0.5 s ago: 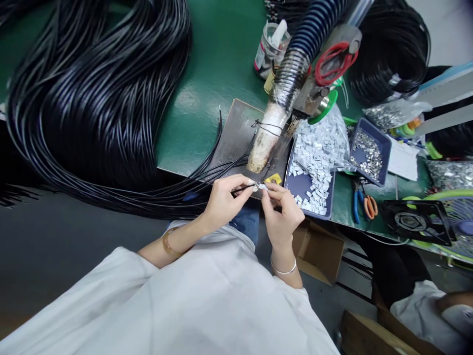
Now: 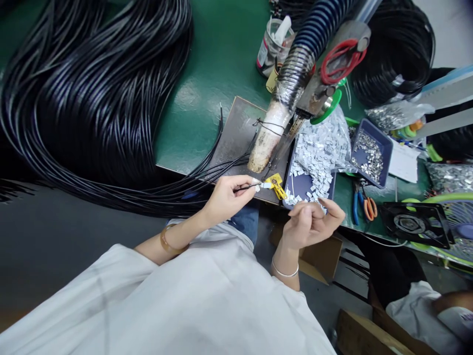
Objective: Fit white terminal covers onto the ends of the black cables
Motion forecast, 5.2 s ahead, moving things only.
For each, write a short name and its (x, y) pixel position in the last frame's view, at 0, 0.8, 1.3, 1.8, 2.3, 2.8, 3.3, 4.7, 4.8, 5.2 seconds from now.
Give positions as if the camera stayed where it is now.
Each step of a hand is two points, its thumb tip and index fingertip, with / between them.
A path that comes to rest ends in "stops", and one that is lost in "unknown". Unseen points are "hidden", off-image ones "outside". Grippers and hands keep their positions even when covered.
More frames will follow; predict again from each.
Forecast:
black cable: hidden hidden hidden hidden (214, 114) (252, 187) (269, 211) (253, 193) (247, 188) (238, 183)
white terminal cover: hidden hidden hidden hidden hidden hidden (313, 193) (263, 190) (272, 187) (265, 191)
left hand: (258, 189)/(261, 187) (259, 186)/(263, 184) (259, 190)/(263, 188) (243, 184)/(244, 177) (219, 149)/(216, 145) (263, 204)/(258, 199) (263, 215)/(265, 219) (264, 208)/(260, 209) (264, 203)/(261, 201) (262, 194)/(258, 194)
right hand: (304, 203)/(312, 196) (266, 191)/(266, 192) (267, 196)/(268, 198) unknown

